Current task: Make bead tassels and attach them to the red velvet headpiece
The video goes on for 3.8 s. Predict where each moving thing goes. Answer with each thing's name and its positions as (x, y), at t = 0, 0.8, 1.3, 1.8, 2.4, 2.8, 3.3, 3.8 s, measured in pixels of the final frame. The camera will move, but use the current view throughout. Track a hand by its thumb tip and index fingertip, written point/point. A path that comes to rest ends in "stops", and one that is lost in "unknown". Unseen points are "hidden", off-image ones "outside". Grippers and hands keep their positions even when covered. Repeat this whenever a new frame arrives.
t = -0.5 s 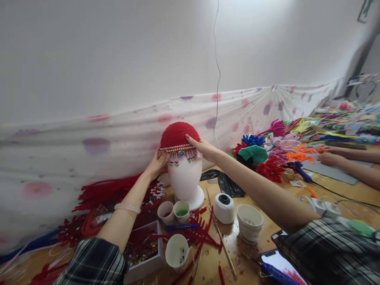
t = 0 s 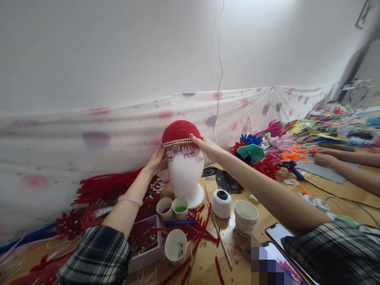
red velvet headpiece with bead tassels: (182, 129) (185, 110) (177, 126) (165, 152) (171, 158) (170, 159) (168, 165) (162, 172)

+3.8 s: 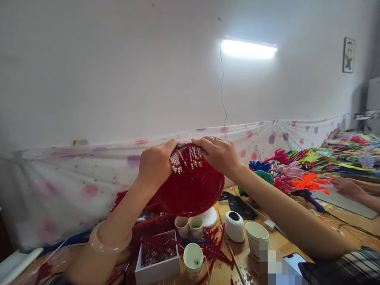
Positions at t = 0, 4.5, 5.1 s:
red velvet headpiece with bead tassels: (189, 180) outside outside
left hand: (171, 152)/(179, 146) outside outside

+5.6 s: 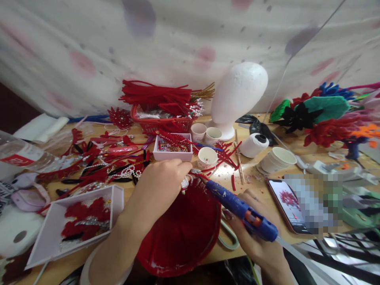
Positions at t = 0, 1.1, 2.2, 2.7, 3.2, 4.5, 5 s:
red velvet headpiece with bead tassels: (179, 225) (180, 222) (180, 221) (180, 221) (175, 220) (171, 225) (171, 222)
blue hot glue gun: (242, 210) (239, 210) (242, 208) (245, 211) (282, 197) (272, 202) (272, 202)
left hand: (172, 171)/(188, 168) (179, 167)/(191, 169) (179, 166)/(189, 170) (180, 166)/(190, 169) (167, 171)/(186, 164) (164, 178)/(185, 162) (165, 177)/(184, 160)
right hand: (225, 209)/(233, 219) (226, 209)/(230, 213) (226, 210)/(233, 211) (229, 212)/(235, 214) (270, 193)/(265, 201) (201, 178)/(206, 174) (219, 185)/(214, 188)

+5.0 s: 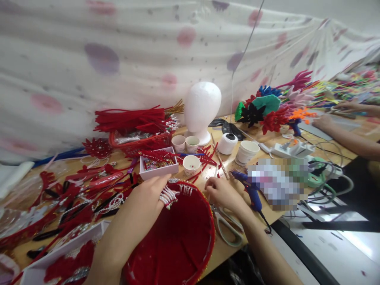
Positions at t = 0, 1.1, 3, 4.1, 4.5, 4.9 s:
thin wooden stick: hidden (190, 190) (199, 184) (195, 184) (193, 183) (191, 180)
left hand: (156, 194)/(171, 173) (153, 192)/(172, 172) (163, 192)/(174, 189) (162, 196)/(175, 189) (161, 197)/(176, 182) (158, 195)/(177, 178)
right hand: (208, 187)/(205, 190) (217, 188)/(209, 195) (223, 179)/(221, 191) (220, 177)/(219, 190) (219, 177)/(215, 185) (219, 174)/(213, 182)

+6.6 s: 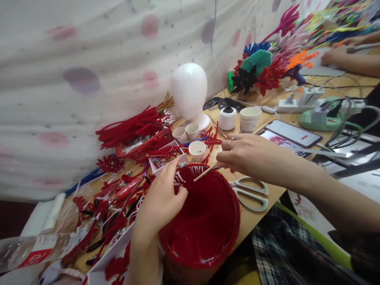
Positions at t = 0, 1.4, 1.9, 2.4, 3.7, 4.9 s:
red velvet headpiece with bead tassels: (199, 217) (203, 217) (202, 216) (202, 214) (201, 206) (203, 196)
thin wooden stick: (207, 172) (205, 161) (203, 162) hidden (211, 151) (211, 159)
left hand: (180, 184)/(182, 158) (191, 180)/(193, 161) (189, 180)/(190, 162) (182, 177)/(185, 159) (181, 173)/(179, 163) (181, 180)/(175, 169)
right hand: (219, 160)/(225, 166) (229, 155)/(228, 161) (224, 151)/(225, 158) unknown

